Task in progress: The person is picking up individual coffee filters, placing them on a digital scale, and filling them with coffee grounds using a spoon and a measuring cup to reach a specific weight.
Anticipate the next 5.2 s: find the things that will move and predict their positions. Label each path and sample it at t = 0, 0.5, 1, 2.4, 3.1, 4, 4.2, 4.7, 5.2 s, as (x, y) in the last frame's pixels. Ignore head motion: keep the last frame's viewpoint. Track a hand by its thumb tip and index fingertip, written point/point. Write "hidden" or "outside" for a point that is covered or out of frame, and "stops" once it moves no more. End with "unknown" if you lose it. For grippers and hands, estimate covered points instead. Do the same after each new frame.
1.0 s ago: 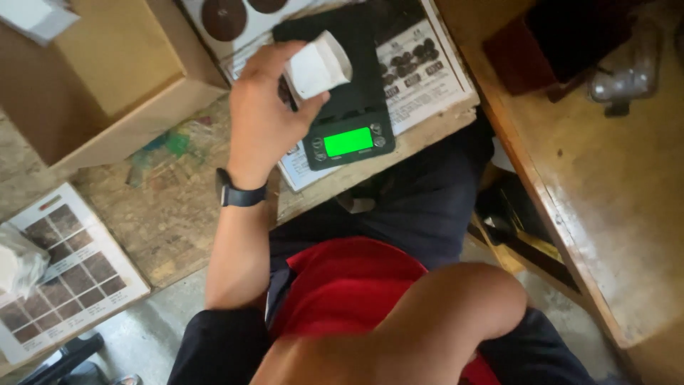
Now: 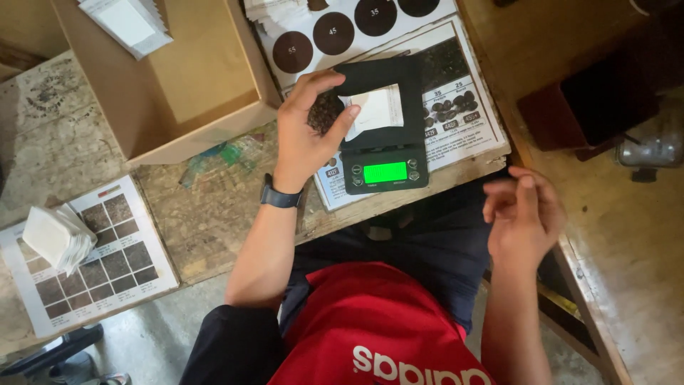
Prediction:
white drip coffee filter bag: (372, 110) (372, 107) (373, 108) (389, 112) (390, 107) (390, 115) (391, 111) (392, 109) (380, 119)
left hand: (354, 106)/(344, 80) (364, 117)/(346, 79) (375, 127)/(366, 89) (381, 121)/(378, 92) (379, 120)/(370, 103) (383, 126)/(373, 104) (381, 124)/(370, 109) (382, 119)/(371, 106) (376, 126)/(370, 112)
right hand: (525, 176)/(512, 172) (491, 171)/(486, 167) (483, 160)/(481, 156) (386, 121)/(397, 95) (387, 119)/(402, 104) (395, 119)/(404, 112) (394, 123)/(409, 114) (396, 125)/(413, 123) (381, 129)/(395, 124)

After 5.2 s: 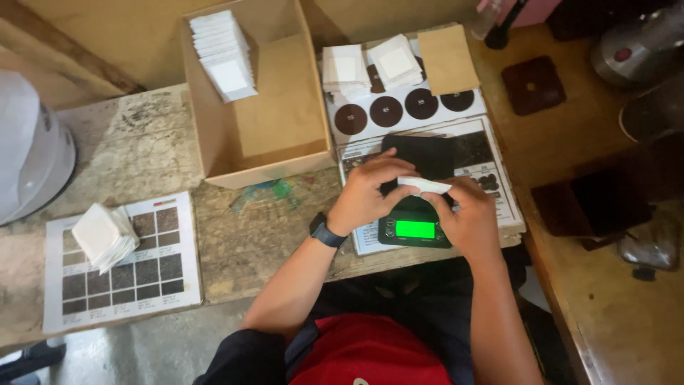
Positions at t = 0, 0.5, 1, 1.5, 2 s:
white drip coffee filter bag: (423, 185) (370, 196) (231, 87) (239, 86) (220, 87)
left hand: (419, 191)/(416, 179) (364, 196)/(359, 195) (225, 94)/(222, 76) (229, 96)/(218, 65) (247, 63)/(239, 80)
right hand: (422, 193)/(432, 192) (390, 211)/(400, 192) (477, 203)/(481, 199) (472, 203)/(475, 196) (469, 203)/(472, 197)

